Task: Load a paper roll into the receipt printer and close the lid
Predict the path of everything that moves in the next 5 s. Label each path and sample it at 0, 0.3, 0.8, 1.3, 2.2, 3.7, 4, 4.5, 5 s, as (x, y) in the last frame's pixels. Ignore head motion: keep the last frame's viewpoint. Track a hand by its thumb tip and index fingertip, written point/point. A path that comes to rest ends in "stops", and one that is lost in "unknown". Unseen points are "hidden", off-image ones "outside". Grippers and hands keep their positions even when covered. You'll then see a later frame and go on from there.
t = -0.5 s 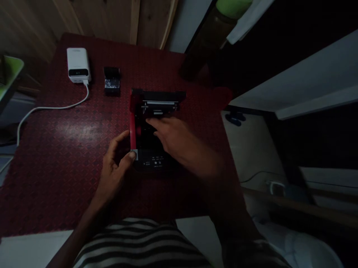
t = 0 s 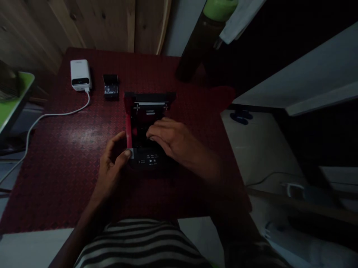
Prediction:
black and red receipt printer with hinged lid: (148, 130) (148, 129) (148, 135) (149, 136) (152, 138) (151, 130) (151, 131) stops
black-wrapped white paper roll: (145, 136) (148, 136) hidden hidden hidden hidden (144, 129) (161, 129) (187, 127)
left hand: (128, 149)/(127, 134) (120, 101)/(117, 85) (135, 137)/(124, 116) (138, 139)/(131, 122) (133, 148)/(132, 135) stops
right hand: (150, 135)/(147, 145) (161, 138)/(150, 145) (159, 150)/(151, 152) (161, 154)/(149, 146) (170, 160)/(180, 136) (149, 126)/(139, 127) (148, 130)/(140, 126) (166, 134)/(160, 127) (181, 131)/(185, 125)

